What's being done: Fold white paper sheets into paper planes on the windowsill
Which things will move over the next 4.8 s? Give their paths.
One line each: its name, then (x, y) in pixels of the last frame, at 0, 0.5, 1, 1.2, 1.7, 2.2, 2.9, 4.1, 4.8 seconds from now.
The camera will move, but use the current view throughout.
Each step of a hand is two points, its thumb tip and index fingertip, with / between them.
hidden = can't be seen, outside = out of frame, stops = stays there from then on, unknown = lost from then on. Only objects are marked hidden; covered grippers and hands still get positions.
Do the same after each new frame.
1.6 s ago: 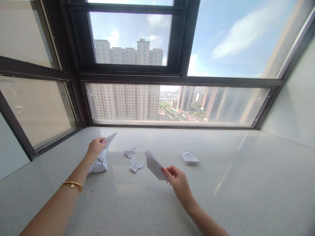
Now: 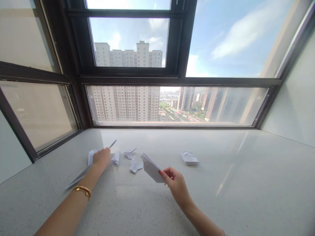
white folded paper boat shape: (153, 169) (155, 168) (154, 189) (156, 189) (155, 187) (153, 187) (150, 179) (150, 183) (150, 189)
flat white folded paper piece: (112, 145) (128, 145) (156, 184) (158, 185) hidden hidden hidden hidden hidden
left hand: (112, 155)/(110, 152) (124, 147)/(124, 146) (149, 182)/(149, 181) (147, 184)/(151, 176) (146, 184)/(152, 173) (147, 183)/(145, 181) (146, 177)/(145, 174) (148, 191)/(147, 177) (145, 189)/(147, 188)
right hand: (160, 171)/(160, 178) (162, 169)/(162, 175) (157, 180)/(158, 184) (157, 185)/(158, 187) (156, 183)/(157, 186) (155, 182)/(156, 186) (156, 180)/(155, 174) (153, 181)/(152, 179) (150, 184)/(151, 184)

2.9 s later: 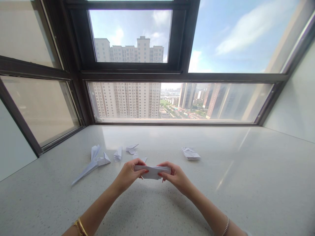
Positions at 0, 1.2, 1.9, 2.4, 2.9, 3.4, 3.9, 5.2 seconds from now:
white folded paper boat shape: (153, 172) (153, 176) (153, 182) (154, 177) (155, 176) (167, 174) (200, 170) (199, 169)
left hand: (148, 171)/(147, 169) (151, 184)/(149, 171) (147, 182)/(150, 181) (150, 176)/(146, 180) (149, 173)/(147, 178) (147, 173)/(140, 181) (143, 169)/(136, 176) (143, 169)/(136, 177)
right hand: (159, 174)/(157, 169) (156, 175)/(154, 173) (153, 178)/(153, 178) (158, 174)/(158, 174) (160, 171)/(160, 171) (176, 166)/(176, 170) (207, 166)/(208, 169) (199, 160)/(197, 163)

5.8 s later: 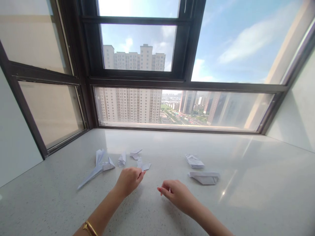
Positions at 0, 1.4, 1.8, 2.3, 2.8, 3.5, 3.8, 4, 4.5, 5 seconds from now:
white paper butterfly shape: (144, 166) (144, 166) (144, 166) (144, 166) (144, 166) (144, 166) (144, 166) (145, 167) (165, 175) (170, 180)
left hand: (143, 172)/(139, 180) (118, 154)/(119, 156) (108, 157)/(110, 157) (118, 158)/(121, 157) (143, 170)/(145, 165) (141, 170)/(140, 161) (141, 171)/(139, 158) (144, 171)/(141, 159) (169, 185)/(167, 177) (147, 180)/(150, 171)
right hand: (159, 187)/(163, 196) (160, 191)/(164, 204) (159, 193)/(164, 205) (159, 193)/(164, 205) (159, 194)/(162, 205) (159, 193)/(163, 205) (159, 193)/(162, 205) (159, 191)/(162, 202) (164, 182)/(158, 173) (164, 181)/(159, 185)

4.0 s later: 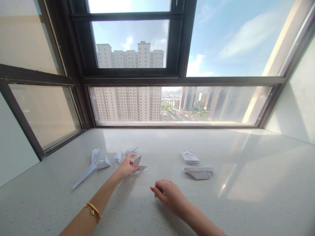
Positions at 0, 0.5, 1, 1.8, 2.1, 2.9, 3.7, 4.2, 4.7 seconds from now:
white paper butterfly shape: (139, 165) (156, 172) (161, 176) (161, 176) stops
white paper butterfly shape with loose flaps: (103, 163) (103, 163) (103, 163) (103, 158) (103, 156) (95, 156) (96, 160) (99, 161) (100, 157)
left hand: (139, 169)/(137, 157) (161, 181)/(160, 173) (141, 177)/(144, 168) (106, 164)/(108, 165) (104, 151)/(103, 157) (93, 149)/(95, 156) (99, 150)/(101, 153) (101, 153)/(105, 154) (99, 153)/(100, 151)
right hand: (152, 187)/(156, 198) (156, 178)/(151, 169) (156, 177)/(152, 181) (156, 177)/(152, 181) (156, 178)/(152, 182) (155, 179)/(152, 184) stops

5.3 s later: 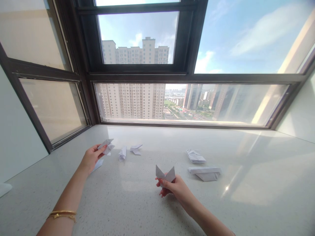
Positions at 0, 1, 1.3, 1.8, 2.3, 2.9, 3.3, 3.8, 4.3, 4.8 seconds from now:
white paper butterfly shape: (165, 176) (167, 175) (167, 176) (175, 169) (158, 173) (170, 166) (167, 169) stops
white paper butterfly shape with loose flaps: (107, 146) (149, 163) (152, 172) (149, 165) (166, 183) (160, 182) (158, 194) (158, 183) (159, 182) (157, 179)
left hand: (109, 147)/(107, 146) (154, 169)/(152, 163) (158, 178)/(159, 165) (155, 167)/(160, 172) (172, 181)/(172, 202) (165, 186)/(167, 187) (154, 183)/(158, 184) (151, 176)/(153, 177) (151, 178)/(153, 178) (150, 172)/(152, 175)
right hand: (160, 180)/(157, 181) (161, 179)/(157, 180) (161, 181)/(159, 186) (168, 169)/(164, 169) (159, 181)/(161, 192) (167, 172)/(179, 154) (171, 175)/(167, 159) (166, 178)/(170, 192) (164, 174)/(169, 186) (164, 178)/(170, 186)

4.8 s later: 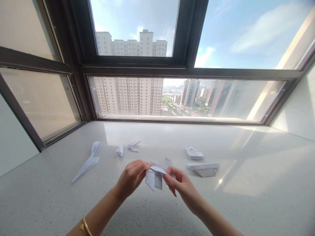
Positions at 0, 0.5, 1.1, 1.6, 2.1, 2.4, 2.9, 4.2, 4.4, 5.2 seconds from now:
white paper butterfly shape: (167, 164) (168, 163) (169, 163) (168, 161) (167, 164) (172, 160) (175, 161) (173, 162) (170, 167) (168, 165)
white paper butterfly shape with loose flaps: (156, 176) (157, 178) (157, 178) (158, 174) (159, 177) (152, 167) (160, 169) (160, 167) (152, 162) (152, 159)
left hand: (148, 170)/(150, 172) (153, 179)/(161, 167) (150, 175)/(160, 171) (153, 179)/(158, 179) (155, 183)/(158, 186) (157, 169)/(152, 157) (162, 177)/(158, 157) (162, 171)/(162, 171) (154, 162)/(154, 164) (152, 162)/(155, 160)
right hand: (164, 175)/(169, 183) (164, 173)/(169, 181) (165, 174)/(170, 181) (164, 174)/(169, 182) (163, 179)/(172, 186) (166, 174)/(165, 170) (167, 169)/(173, 178) (163, 171)/(167, 179) (169, 167)/(162, 170) (165, 170)/(172, 153)

